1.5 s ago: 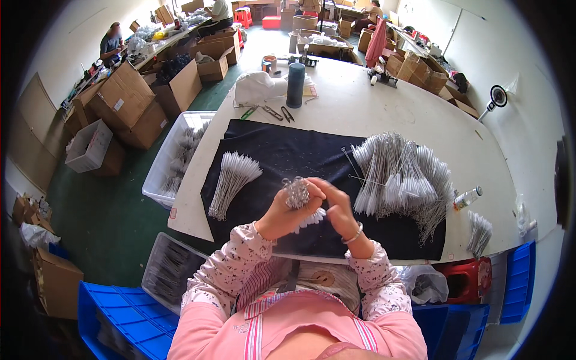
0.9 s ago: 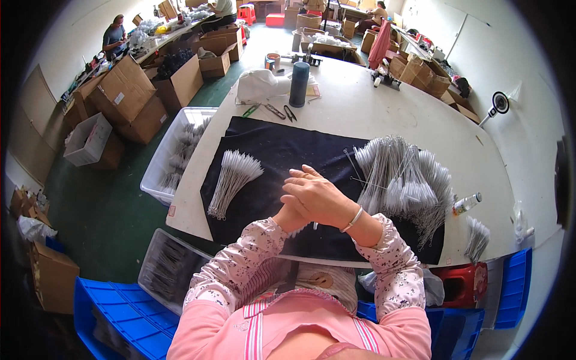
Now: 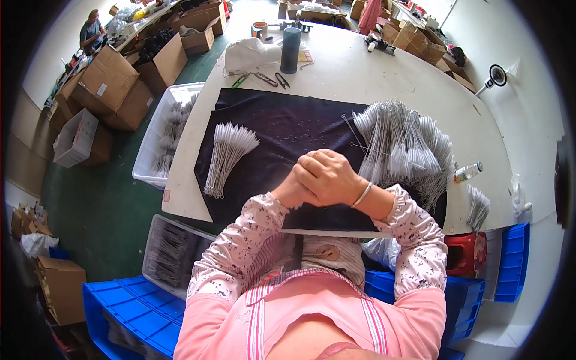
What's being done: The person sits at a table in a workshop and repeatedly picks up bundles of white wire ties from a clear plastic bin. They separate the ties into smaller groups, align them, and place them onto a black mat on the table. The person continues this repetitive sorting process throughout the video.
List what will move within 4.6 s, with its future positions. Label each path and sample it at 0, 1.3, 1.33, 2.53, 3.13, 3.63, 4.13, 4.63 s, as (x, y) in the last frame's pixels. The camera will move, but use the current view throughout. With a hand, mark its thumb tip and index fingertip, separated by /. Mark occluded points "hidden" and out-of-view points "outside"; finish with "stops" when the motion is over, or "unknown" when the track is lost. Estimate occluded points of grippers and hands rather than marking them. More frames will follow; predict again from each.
bundle of white wire brushes: hidden (275, 166) (277, 166) (292, 175) (288, 175) (301, 181) (294, 193) (309, 188)
left hand: (322, 179)/(330, 161) (304, 193)/(292, 173) (301, 192)/(293, 175) (301, 211)/(298, 193) (293, 208)/(283, 202) (303, 221)/(300, 211) (304, 240)/(303, 235) (233, 167)/(209, 146)
right hand: (301, 184)/(300, 169) (298, 175)/(290, 179) (296, 181)/(288, 184) (302, 174)/(294, 174) (298, 176)/(289, 176) (297, 180)/(293, 175) (283, 196)/(272, 190) (299, 185)/(296, 183)

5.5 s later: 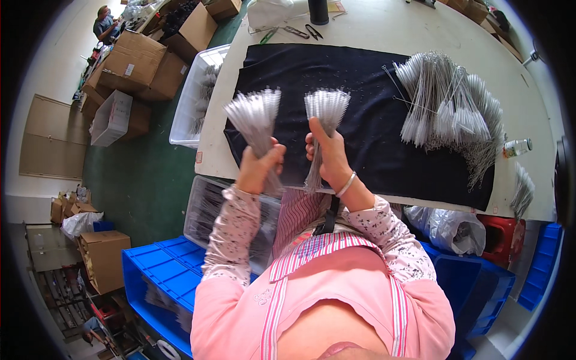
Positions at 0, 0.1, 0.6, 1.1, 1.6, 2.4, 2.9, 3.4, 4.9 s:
bundle of white wire brushes: (323, 126) (315, 125) (311, 136) (248, 157) (261, 147) (263, 164) (195, 191) (204, 221) (257, 235)
bundle of white wire brushes: (258, 133) (283, 138) (296, 146) (244, 165) (257, 155) (260, 173) (194, 199) (200, 226) (254, 237)
left hand: (280, 147)/(278, 142) (303, 152)/(302, 143) (339, 160)/(333, 138) (282, 111)/(291, 114) (266, 112)/(279, 106) (269, 122)/(287, 123) (218, 157)/(224, 149) (221, 232)/(213, 226) (269, 238)/(272, 233)
right hand: (311, 121)/(311, 131) (306, 122)/(303, 130) (357, 142)/(325, 122) (261, 183)/(261, 134) (250, 114)/(256, 112) (265, 138)/(272, 139) (220, 199)/(224, 198) (213, 203)/(208, 192) unknown

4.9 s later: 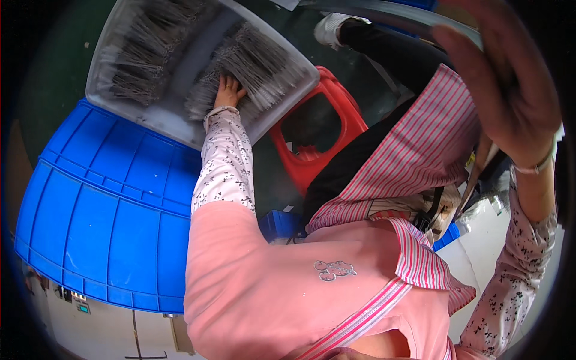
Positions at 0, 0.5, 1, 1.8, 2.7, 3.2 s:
left hand: (239, 95)/(244, 86) (237, 102)/(239, 89) (290, 128)/(274, 114) (420, 207)/(422, 211) (423, 191)/(422, 196) (414, 168)/(416, 172)

